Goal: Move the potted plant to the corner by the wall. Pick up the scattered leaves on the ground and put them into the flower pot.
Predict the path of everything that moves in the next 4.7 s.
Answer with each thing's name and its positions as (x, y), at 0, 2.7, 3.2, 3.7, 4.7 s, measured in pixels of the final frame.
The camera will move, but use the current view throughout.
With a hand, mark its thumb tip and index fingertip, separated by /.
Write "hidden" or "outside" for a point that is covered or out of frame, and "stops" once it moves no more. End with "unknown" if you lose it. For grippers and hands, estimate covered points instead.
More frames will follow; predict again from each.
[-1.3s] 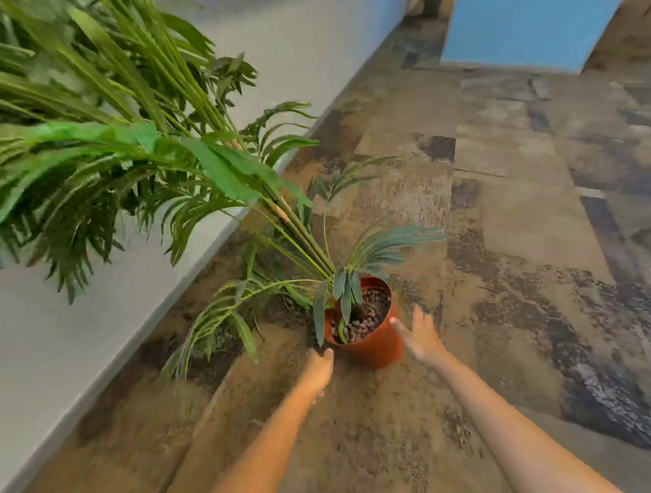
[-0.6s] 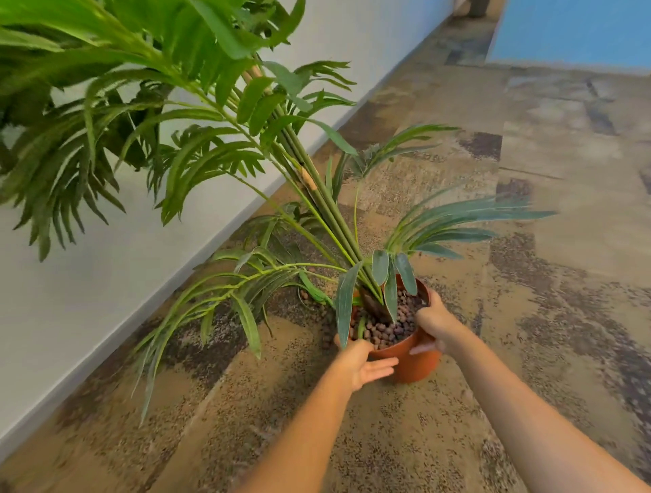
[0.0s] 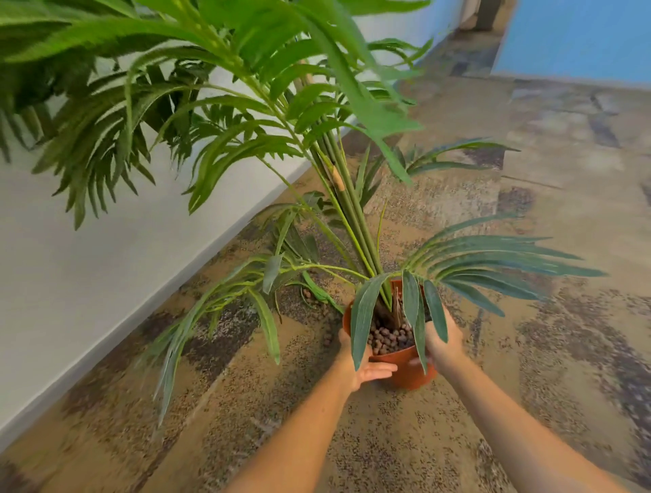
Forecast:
potted palm plant in orange pot: (392, 323) (213, 361) stops
left hand: (364, 324)/(354, 328) (246, 434)/(240, 427) (361, 394)/(351, 378) (354, 338)/(345, 314) (329, 296)/(330, 289)
right hand: (428, 329)/(431, 304) (269, 381)/(280, 359) (390, 378)/(391, 367) (472, 374)/(481, 359) (459, 360)/(474, 351)

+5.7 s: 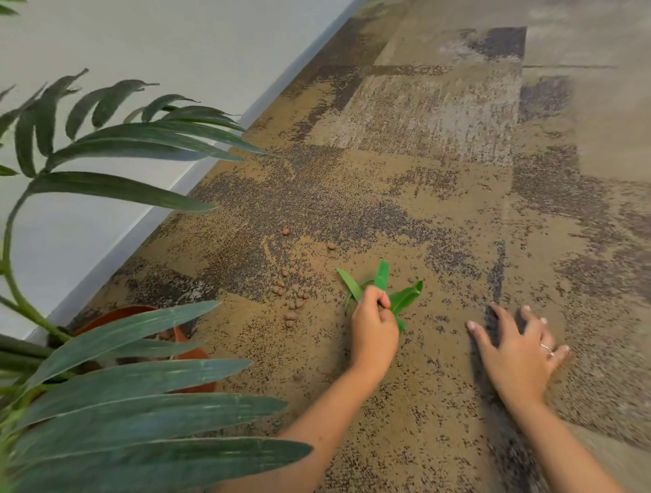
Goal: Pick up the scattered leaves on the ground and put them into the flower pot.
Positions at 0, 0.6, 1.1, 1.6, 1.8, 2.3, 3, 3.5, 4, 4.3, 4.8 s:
bunch of loose green leaves: (387, 293) (445, 336) (421, 332) (425, 334) (425, 343) (387, 353) (393, 344) (424, 346) (420, 346) (424, 352) (417, 364)
single narrow green leaf: (350, 284) (350, 284) (350, 284) (350, 284) (350, 284) (350, 284) (350, 284) (350, 284) (372, 316) (398, 356) hidden
left hand: (382, 312)/(391, 310) (456, 348)/(436, 319) (424, 351)/(425, 311) (374, 349)/(377, 322) (310, 359)/(303, 348) (351, 362)/(352, 350) (386, 369)/(392, 363) (364, 297)/(344, 292) (367, 311)/(368, 311) (396, 352)/(399, 351) (406, 384)/(428, 390)

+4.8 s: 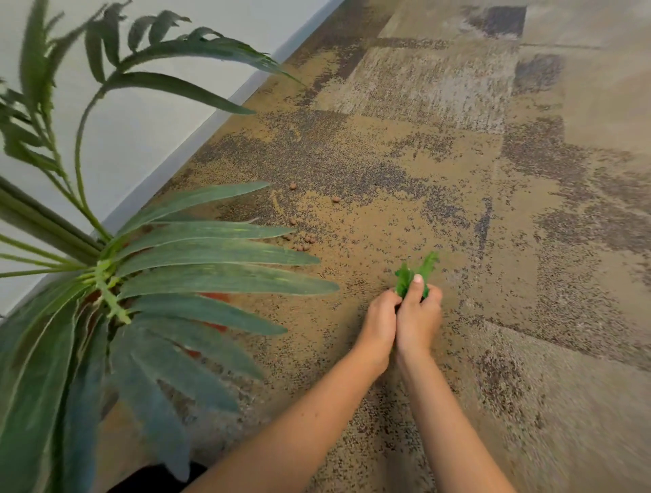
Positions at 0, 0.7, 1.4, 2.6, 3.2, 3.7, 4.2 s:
bunch of loose green leaves: (412, 283) (367, 275) (358, 290) (380, 270) (351, 240) (327, 188) (347, 188)
left hand: (402, 298)/(420, 304) (379, 265)/(397, 276) (361, 278)/(376, 290) (387, 269)/(395, 286) (357, 239)/(361, 257) (339, 187)/(331, 194) (348, 194)/(335, 195)
right hand: (420, 277)/(410, 289) (385, 264)/(382, 260) (402, 283)/(386, 268) (425, 255)/(378, 277) (414, 288)/(492, 254) (413, 283)/(490, 252) (414, 274)/(491, 257)

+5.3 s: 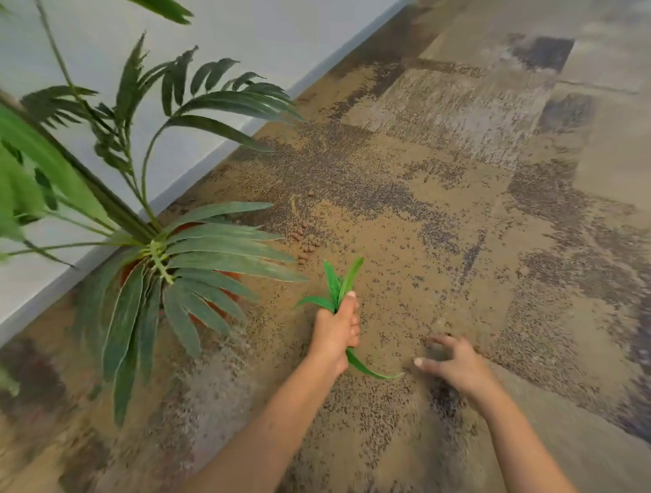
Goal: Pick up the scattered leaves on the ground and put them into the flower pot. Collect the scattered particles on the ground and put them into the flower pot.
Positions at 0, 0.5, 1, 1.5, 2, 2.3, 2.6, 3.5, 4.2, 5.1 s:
bunch of loose green leaves: (338, 300) (218, 361) (113, 290) (154, 272) (150, 282) stops
single narrow green leaf: hidden hidden hidden (170, 385) (170, 385) (184, 371) (185, 382) hidden hidden hidden
left hand: (355, 298)/(360, 311) (230, 344)/(233, 361) (114, 278)/(136, 290) (166, 272)/(170, 271) (118, 325)/(125, 333) (194, 387)/(185, 392) (184, 397)/(187, 395) (154, 287)/(153, 289) (277, 348)/(280, 334) (328, 245)/(304, 226)
right hand: (408, 360)/(423, 331) (259, 365)/(253, 364) (244, 418)/(270, 395) (234, 433)/(273, 408) (239, 427)/(268, 409) (264, 438)/(272, 414) (278, 435)/(279, 400) (281, 441)/(290, 391) (346, 409)/(369, 364) (436, 314)/(460, 324)

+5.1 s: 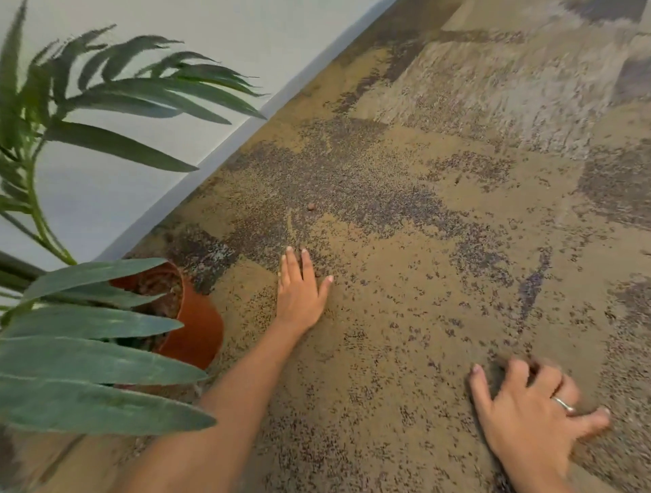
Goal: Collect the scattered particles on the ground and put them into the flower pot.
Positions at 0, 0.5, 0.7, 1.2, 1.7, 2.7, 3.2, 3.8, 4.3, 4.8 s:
handful of brown clay pebbles: hidden (299, 259) (298, 259) (299, 275) (272, 257) (300, 204) (269, 240) (272, 318) (289, 331) (272, 387)
left hand: (329, 275)/(300, 250) (312, 257)/(308, 253) (312, 254)/(309, 260) (314, 268)/(311, 275) (272, 240)/(274, 243) (311, 195)/(305, 202) (268, 225)/(271, 224) (289, 300)/(279, 313) (296, 314)/(302, 323) (277, 368)/(283, 365)
right hand: (483, 379)/(520, 394) (476, 368)/(519, 384) (473, 367)/(516, 381) (470, 366)/(510, 378) (466, 367)/(507, 378) (463, 360)/(498, 373) (473, 364)/(513, 374) (477, 370)/(517, 383) (482, 371)/(522, 387) (484, 432)/(510, 390)

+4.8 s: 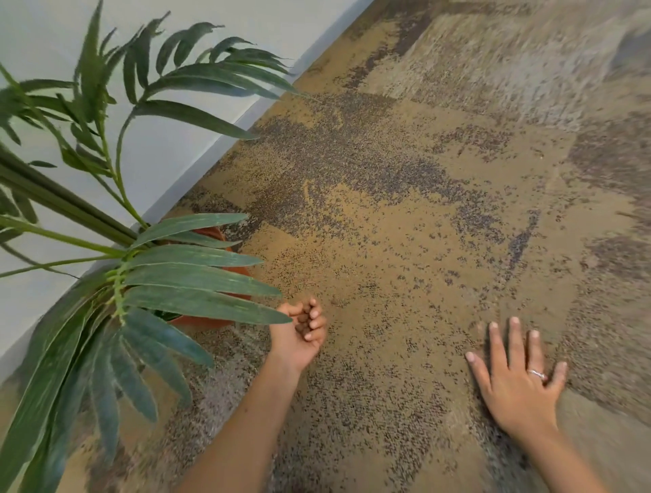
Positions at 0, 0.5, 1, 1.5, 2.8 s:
handful of brown clay pebbles: (303, 321) (317, 308) (310, 334) (222, 359) hidden
left hand: (306, 308)/(312, 304) (346, 298)/(329, 316) (323, 322)/(322, 339) (223, 339)/(223, 346) (133, 281)/(144, 281)
right hand: (474, 354)/(497, 324) (468, 380)/(495, 345) (467, 379)/(494, 346) (421, 436)/(460, 400) outside/(446, 443)

